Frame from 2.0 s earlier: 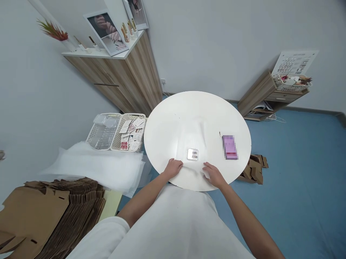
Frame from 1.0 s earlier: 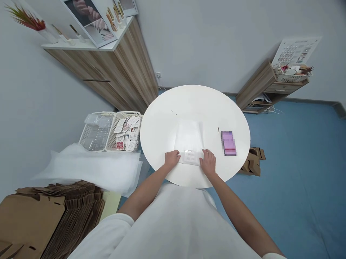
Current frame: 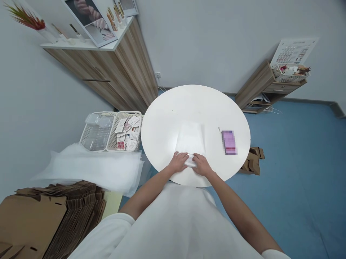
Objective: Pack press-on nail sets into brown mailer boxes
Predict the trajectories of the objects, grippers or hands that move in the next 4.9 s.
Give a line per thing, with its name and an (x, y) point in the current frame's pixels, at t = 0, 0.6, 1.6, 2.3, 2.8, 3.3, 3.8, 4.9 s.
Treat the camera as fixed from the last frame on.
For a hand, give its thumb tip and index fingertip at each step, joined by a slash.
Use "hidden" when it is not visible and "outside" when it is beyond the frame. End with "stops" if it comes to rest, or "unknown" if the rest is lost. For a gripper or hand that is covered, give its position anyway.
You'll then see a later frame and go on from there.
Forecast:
white foam wrapping sheet: (190, 147) (188, 153) (187, 156) (188, 156) (188, 156) (188, 152) stops
left hand: (188, 168)/(191, 158) (189, 163)/(188, 166) (182, 160)/(183, 162) (187, 175)/(188, 164) (186, 173)/(188, 164) (184, 156)/(184, 153) (178, 151)/(176, 148) (186, 166)/(190, 158)
right hand: (195, 168)/(192, 161) (195, 165)/(195, 165) (195, 162)/(194, 161) (192, 176)/(191, 166) (194, 173)/(191, 165) (194, 155)/(193, 154) (200, 153)/(202, 148) (197, 157)/(199, 150)

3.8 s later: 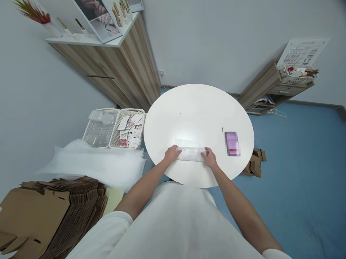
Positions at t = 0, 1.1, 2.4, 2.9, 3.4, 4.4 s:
left hand: (180, 151)/(178, 148) (188, 166)/(192, 158) (192, 170)/(198, 160) (191, 169)/(194, 162) (183, 158)/(175, 153) (186, 157)/(185, 156)
right hand: (203, 153)/(205, 148) (200, 157)/(202, 151) (199, 160)/(197, 155) (199, 163)/(197, 153) stops

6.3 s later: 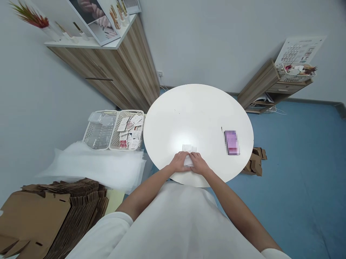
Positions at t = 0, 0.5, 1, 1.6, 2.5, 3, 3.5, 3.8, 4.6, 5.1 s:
white foam wrapping sheet: (189, 156) (190, 156) (190, 154) (190, 153) (190, 154) (187, 151) (158, 134) (154, 129) stops
left hand: (190, 170)/(191, 155) (188, 158)/(188, 155) (186, 155)/(185, 154) (185, 155)/(182, 154) (183, 157)/(180, 158) (183, 158)/(182, 151) (155, 141)/(153, 135) (152, 139)/(150, 133) (150, 164)/(148, 157) (100, 200)/(99, 195)
right hand: (192, 168)/(188, 156) (194, 158)/(194, 160) (194, 156)/(195, 154) (195, 156)/(197, 157) (200, 160)/(200, 158) (192, 158)/(193, 151) (161, 140)/(165, 133) (158, 137)/(161, 129) (164, 155)/(164, 149) (122, 184)/(123, 182)

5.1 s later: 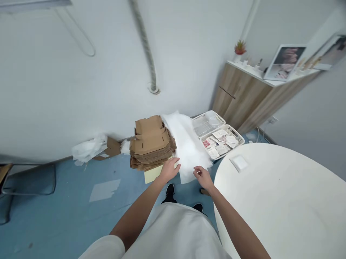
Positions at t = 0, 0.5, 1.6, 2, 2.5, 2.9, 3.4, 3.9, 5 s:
brown cardboard mailer box: (149, 135) (150, 135) (149, 133) (150, 132) (177, 132) (224, 173) (270, 234) (265, 231) (267, 226)
left hand: (180, 165)/(180, 160) (154, 153)/(153, 150) (145, 147)/(150, 148) (145, 149)/(147, 147) (155, 142)/(149, 133) (196, 167)/(196, 167) (239, 210)/(240, 210) (242, 215)/(244, 198) (248, 230)/(269, 223)
right hand: (194, 172)/(193, 170) (167, 141)/(168, 135) (163, 145)/(165, 145) (165, 133)/(167, 135) (192, 143)/(195, 140) (246, 207)/(252, 207) outside outside (292, 250)/(287, 236)

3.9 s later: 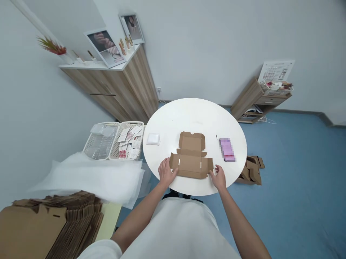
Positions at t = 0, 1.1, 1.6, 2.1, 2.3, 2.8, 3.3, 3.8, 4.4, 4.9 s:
left hand: (177, 169)/(170, 158) (187, 169)/(188, 153) (188, 171)/(190, 154) (173, 169)/(168, 160) (173, 166)/(173, 160) (178, 164)/(175, 162) (176, 167)/(175, 165) (184, 178)/(178, 155) (186, 177)/(180, 155) (186, 169)/(179, 156)
right hand: (212, 171)/(216, 165) (203, 151)/(199, 147) (195, 172)/(194, 153) (195, 169)/(192, 153) (195, 170)/(192, 153) (193, 174)/(190, 155) (193, 178)/(190, 156) (192, 176)/(189, 155) (206, 165)/(207, 160) (201, 164)/(201, 161)

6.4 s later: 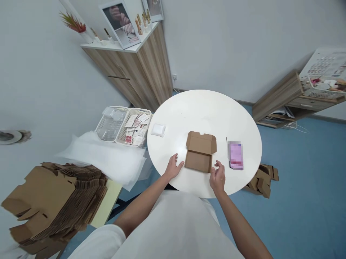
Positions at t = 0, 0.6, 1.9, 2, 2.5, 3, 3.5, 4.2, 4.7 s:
white foam wrapping sheet: (158, 130) (160, 131) (199, 155) (199, 155) (196, 159) (196, 157) (196, 157) (196, 157) hidden
brown cardboard mailer box: (200, 153) (200, 153) (200, 153) (200, 153) (200, 153) (200, 153) (197, 148) (195, 151) (194, 160)
left hand: (182, 162)/(178, 154) (155, 134)/(151, 127) (194, 162)/(194, 154) (195, 163)/(195, 154) (200, 171)/(196, 165) (184, 144)/(183, 144) (179, 137)/(187, 140) (174, 140)/(185, 147) (182, 155)/(183, 159)
right hand: (213, 167)/(216, 161) (165, 134)/(167, 133) (204, 162)/(205, 159) (205, 163)/(205, 160) (203, 168)/(200, 165) (220, 150)/(217, 149) (220, 145)/(211, 144) (222, 151)/(209, 151) (214, 160)/(206, 162)

